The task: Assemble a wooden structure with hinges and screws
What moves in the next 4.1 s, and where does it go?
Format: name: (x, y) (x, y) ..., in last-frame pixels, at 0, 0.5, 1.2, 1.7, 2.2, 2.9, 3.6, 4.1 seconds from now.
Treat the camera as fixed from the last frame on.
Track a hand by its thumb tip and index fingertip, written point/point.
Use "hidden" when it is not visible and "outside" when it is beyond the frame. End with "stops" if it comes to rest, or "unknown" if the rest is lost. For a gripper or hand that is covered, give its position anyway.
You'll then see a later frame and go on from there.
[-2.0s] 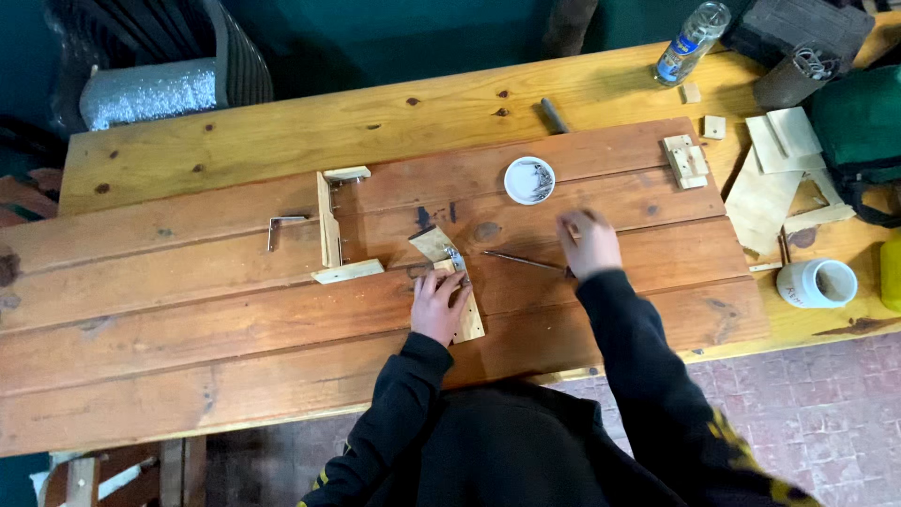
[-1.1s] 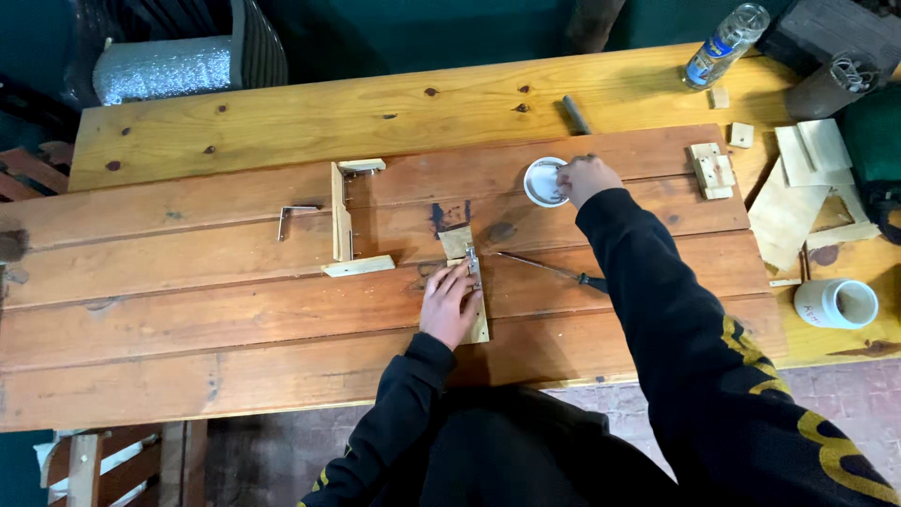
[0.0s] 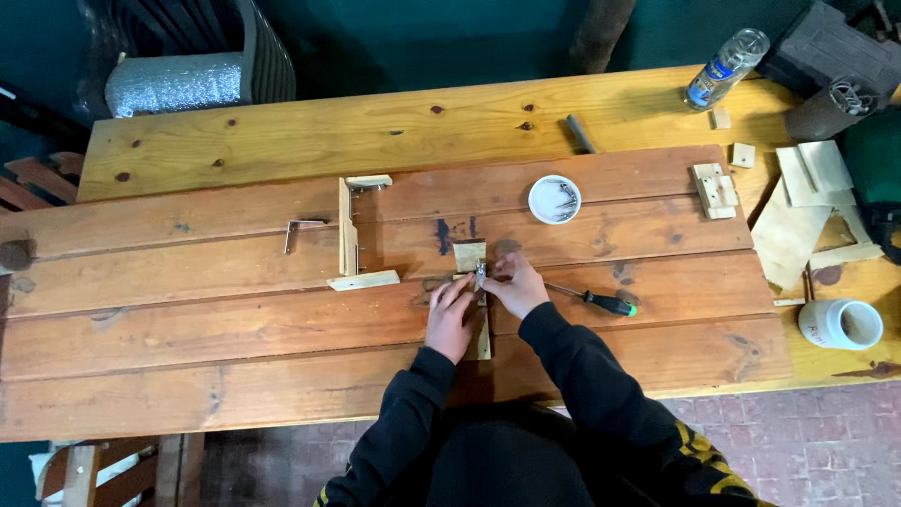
screwdriver with black and green handle: (577, 294) (577, 294) (568, 297) (532, 279) (506, 275) (495, 263) (486, 260) (520, 261)
left hand: (482, 308)/(476, 300) (478, 288)/(475, 278) stops
right hand: (480, 282)/(498, 267) (482, 282)/(501, 265) (598, 317)/(599, 301) (536, 280)/(552, 266) (510, 278)/(527, 263) (494, 244)/(534, 253) (468, 254)/(514, 255) (525, 256)/(560, 260)

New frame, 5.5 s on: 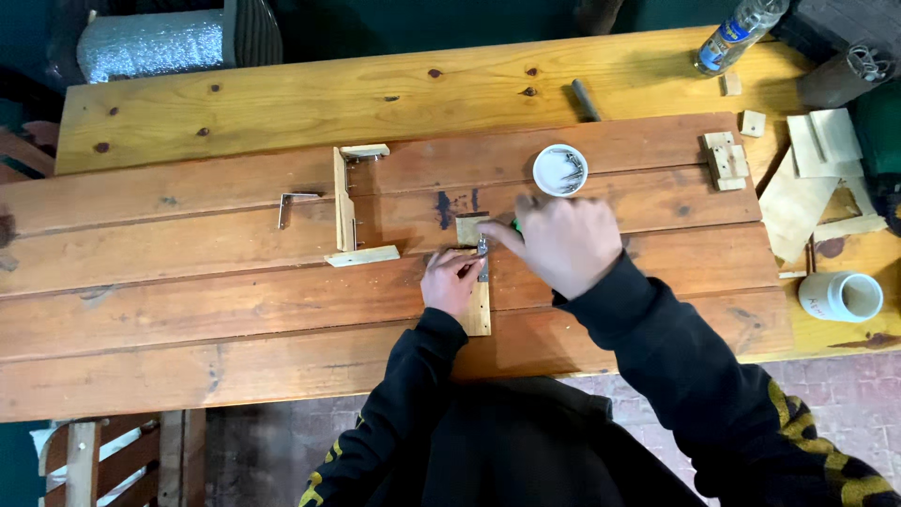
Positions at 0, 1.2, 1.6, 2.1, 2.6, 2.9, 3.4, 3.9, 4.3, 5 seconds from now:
screwdriver with black and green handle: (514, 227) (504, 224) (515, 238) (596, 268) (585, 271) stops
two wooden boards joined by a metal bracket: (476, 276) (475, 276) (475, 274) (479, 275) (500, 260) (512, 252) (495, 271) (499, 248) (459, 122) (432, 129)
left hand: (480, 258)/(479, 259) (479, 265)/(477, 261) (478, 263)/(477, 259) (481, 264)/(480, 259) (501, 264)/(501, 260) (501, 264)/(509, 252) (466, 327)/(468, 296) (445, 275)/(449, 260) (395, 141)/(402, 132) (378, 131)/(383, 128)
right hand: (489, 226)/(536, 222) (500, 235)/(520, 217) (518, 221)/(550, 244) (625, 293)/(644, 286) (525, 276)/(537, 229) (535, 272)/(551, 252) (540, 277)/(542, 270) (531, 277)/(538, 276) (492, 168)/(499, 162) (457, 167)/(461, 165)

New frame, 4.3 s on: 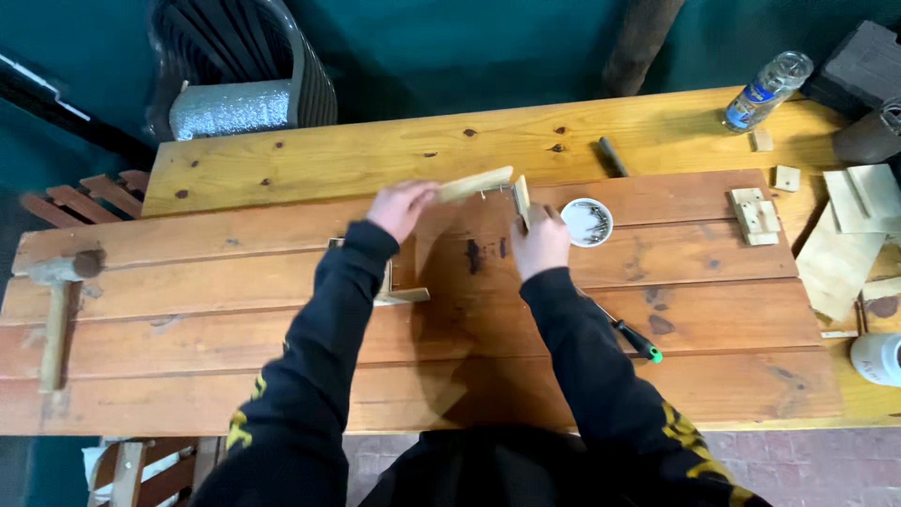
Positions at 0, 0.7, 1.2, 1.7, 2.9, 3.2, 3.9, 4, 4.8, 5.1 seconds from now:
two wooden boards joined by a metal bracket: (491, 179) (466, 183) (465, 188) (463, 188) (464, 186) (463, 200) stops
small square wooden block: (760, 217) (760, 217) (760, 217) (760, 217) (760, 217) (760, 217) (760, 217) (755, 228) (575, 307) (536, 333)
left hand: (432, 195)/(439, 188) (418, 185)/(422, 182) (415, 192)/(423, 189) (419, 195)/(421, 188) (418, 190)/(422, 176) (464, 223)/(472, 210) (721, 259)/(740, 244) (726, 254)/(748, 235) (563, 328)/(558, 286) (527, 353)/(518, 324)
right hand: (521, 220)/(527, 215) (488, 219)/(493, 217) (488, 221)/(492, 218) (486, 224)/(492, 219) (481, 217)/(498, 219) (557, 250)/(570, 252) (747, 254)/(776, 244) (741, 250)/(765, 242) (589, 330)/(601, 308) (551, 349)/(549, 331)

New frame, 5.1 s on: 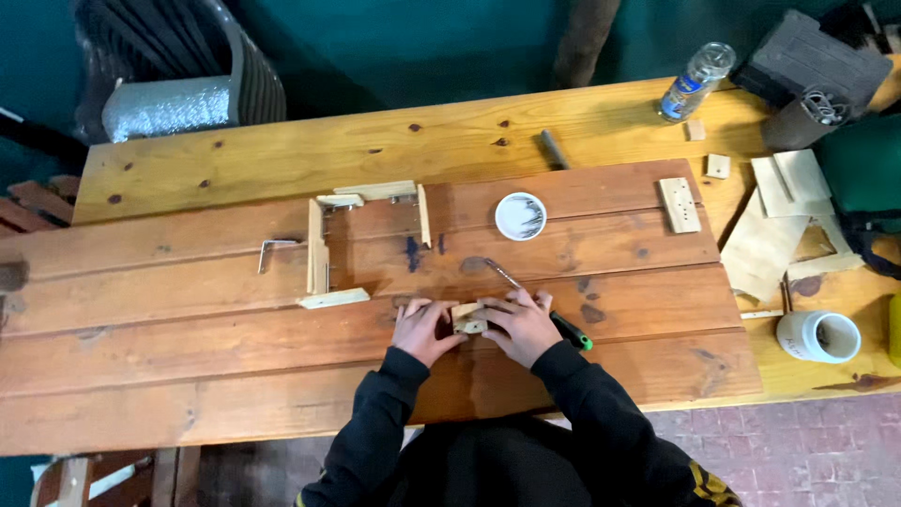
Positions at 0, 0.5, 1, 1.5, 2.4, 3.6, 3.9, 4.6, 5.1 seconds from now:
metal L-shaped bracket: (268, 245) (268, 245) (268, 245) (262, 236) (467, 322) (454, 322) (454, 318) stops
left hand: (464, 339)/(455, 311) (456, 337)/(454, 320) (277, 288)/(255, 270) (264, 261)/(264, 257) (456, 319)/(451, 313) (453, 329)/(451, 310) (449, 321)/(447, 307) (447, 324)/(443, 298) (447, 320)/(443, 298)
right hand: (484, 334)/(482, 316) (470, 326)/(475, 307) (284, 259)/(295, 251) (290, 236)/(284, 232) (487, 323)/(489, 319) (473, 326)/(473, 321) (469, 325)/(471, 318) stops

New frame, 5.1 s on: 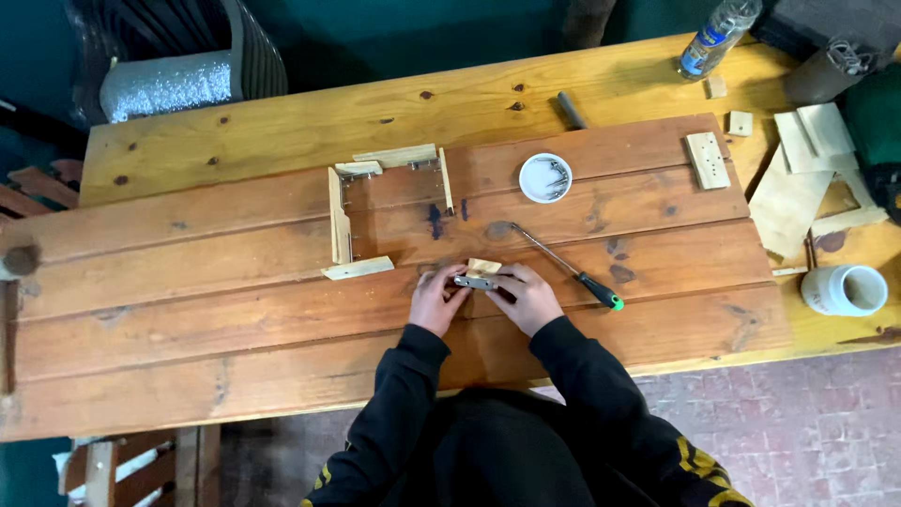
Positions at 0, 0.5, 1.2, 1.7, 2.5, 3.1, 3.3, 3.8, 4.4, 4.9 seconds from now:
metal L-shaped bracket: (473, 282) (474, 278) (472, 277) (468, 276) (470, 276) (469, 278) (468, 278) (469, 272) (470, 262) (468, 264)
small metal screw: hidden hidden hidden hidden (501, 257) (490, 279) (481, 281) (477, 285) stops
left hand: (467, 289)/(463, 268) (477, 310)/(464, 293) (484, 296)/(482, 279) (483, 293)/(480, 279) (485, 293)/(481, 276) (476, 294)/(474, 289) (475, 296)/(473, 288) (475, 296)/(475, 279) (473, 286)/(475, 276) (474, 287)/(474, 280)
right hand: (488, 289)/(490, 281) (487, 285)/(489, 276) (565, 185)/(560, 182) (559, 179)/(558, 179) (502, 254)/(504, 256) (494, 280)/(491, 280) (487, 280)/(490, 274) (484, 290)/(487, 288) (475, 282)/(484, 279) (586, 300)/(592, 280)

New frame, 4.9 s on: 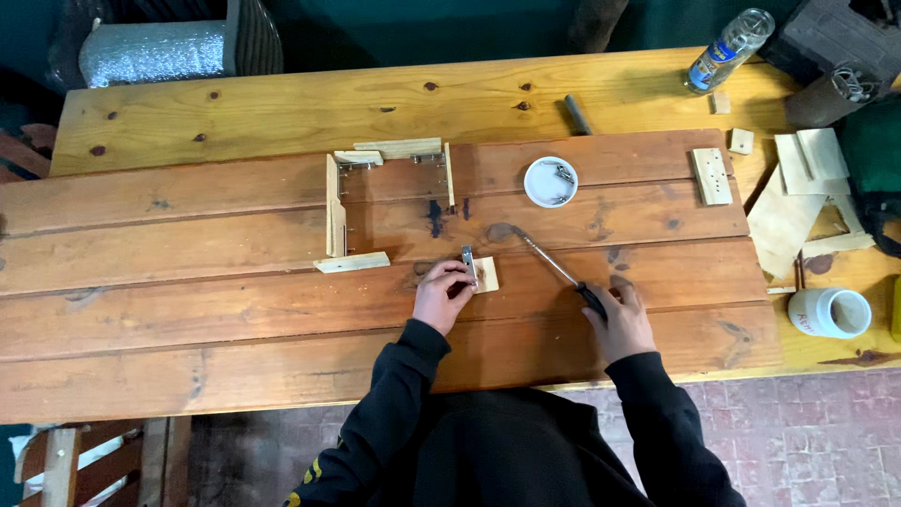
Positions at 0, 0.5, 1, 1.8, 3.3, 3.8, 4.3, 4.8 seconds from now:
screwdriver with black and green handle: (570, 279) (529, 283) (521, 286) (503, 275) (485, 275) (505, 267) (506, 277) (590, 269)
right hand: (586, 307)/(592, 288) (531, 283)/(549, 271) (526, 286)/(542, 273) (461, 275)/(513, 265) (486, 281)/(486, 265) (475, 266)/(501, 240) (478, 270)/(521, 280) (615, 286)/(621, 273)

